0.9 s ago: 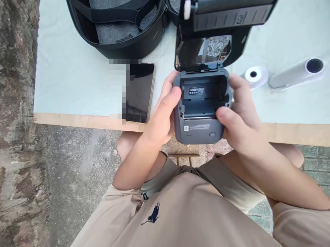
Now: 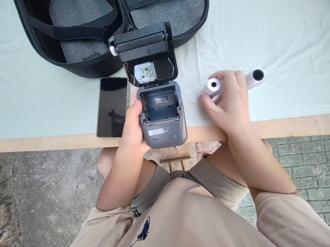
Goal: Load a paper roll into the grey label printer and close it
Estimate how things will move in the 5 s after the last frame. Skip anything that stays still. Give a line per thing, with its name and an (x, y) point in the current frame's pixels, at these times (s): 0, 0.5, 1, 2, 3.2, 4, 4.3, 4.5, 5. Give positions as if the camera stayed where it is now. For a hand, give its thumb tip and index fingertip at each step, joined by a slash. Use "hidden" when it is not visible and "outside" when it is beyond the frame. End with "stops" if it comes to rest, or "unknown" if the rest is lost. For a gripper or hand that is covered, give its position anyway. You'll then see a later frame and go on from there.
grey label printer: (161, 112) (161, 112) (165, 112) (163, 111) (171, 112) (171, 112) (172, 114) (168, 117) (170, 116)
thick white paper roll with narrow core: (211, 90) (225, 84) (225, 82) (161, 110) (172, 116) (173, 130) (177, 137) (170, 143) (171, 141)
left hand: (138, 94)/(150, 86) (137, 94)/(148, 87) (143, 98)/(149, 87) (144, 98)/(158, 93) (173, 137)/(145, 80) (177, 137)/(144, 80) (167, 134)/(149, 83) (158, 116)/(159, 100) (146, 100)/(166, 99)
right hand: (202, 96)/(208, 82) (221, 91)/(226, 71) (214, 92)/(224, 55) (167, 116)/(166, 118) unknown

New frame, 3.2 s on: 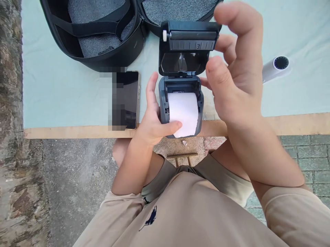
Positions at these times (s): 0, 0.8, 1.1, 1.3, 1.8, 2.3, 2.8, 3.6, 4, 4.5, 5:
thick white paper roll with narrow core: (183, 107) (184, 121) (187, 127) (180, 133) (181, 130) (182, 125) (178, 128) (181, 103) (180, 102) (185, 105) (230, 75)
left hand: (182, 128)/(156, 72) (188, 127)/(154, 72) (178, 123)/(160, 74) (168, 106)/(169, 91) (158, 89)/(176, 90) (144, 90)/(174, 90) (144, 87)/(171, 85) (157, 91)/(176, 95) (160, 92)/(176, 96) (165, 93)/(179, 98) (151, 88)/(174, 88)

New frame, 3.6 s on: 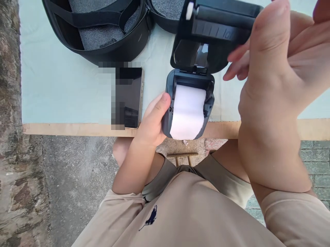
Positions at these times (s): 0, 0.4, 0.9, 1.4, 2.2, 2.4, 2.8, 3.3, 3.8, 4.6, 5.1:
grey label printer: (189, 102) (185, 101) (186, 102) (184, 100) (185, 101) (185, 101) (186, 100) (186, 101) (183, 103) (181, 98) (185, 101)
thick white paper roll with narrow core: (189, 103) (187, 101) (194, 105) (247, 73) (225, 79) stops
thin white paper roll with wide black core: (289, 70) (289, 70) (289, 70) (289, 70) (289, 70) (289, 70) (285, 71) hidden (184, 91) (181, 98) (186, 105)
left hand: (163, 88)/(183, 93) (167, 89)/(184, 94) (172, 91)/(187, 96) (157, 85)/(180, 86) (160, 84)/(178, 87) (157, 84)/(179, 87) (157, 82)/(181, 84) (157, 85)/(183, 86) (170, 91)/(184, 92) (178, 106)/(174, 83) (188, 115)/(178, 85)
right hand: outside (199, 94)/(192, 88) (199, 106)/(192, 94) (237, 78)/(240, 74) (213, 96)/(223, 62) unknown

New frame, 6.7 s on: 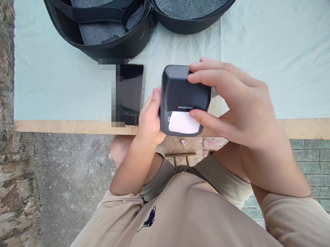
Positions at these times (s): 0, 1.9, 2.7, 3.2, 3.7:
thick white paper roll with narrow core: (227, 79) (227, 79) (227, 79) (221, 82) hidden
thin white paper roll with wide black core: (184, 121) (309, 59) (270, 72) (270, 72) hidden
left hand: (155, 80)/(176, 85) (173, 91)/(183, 90) (173, 89)/(184, 90) (171, 92)/(183, 87) (172, 92)/(184, 89)
right hand: (193, 110)/(187, 86) (321, 48)/(294, 49) (249, 88)/(280, 39) (217, 87)/(212, 70) unknown

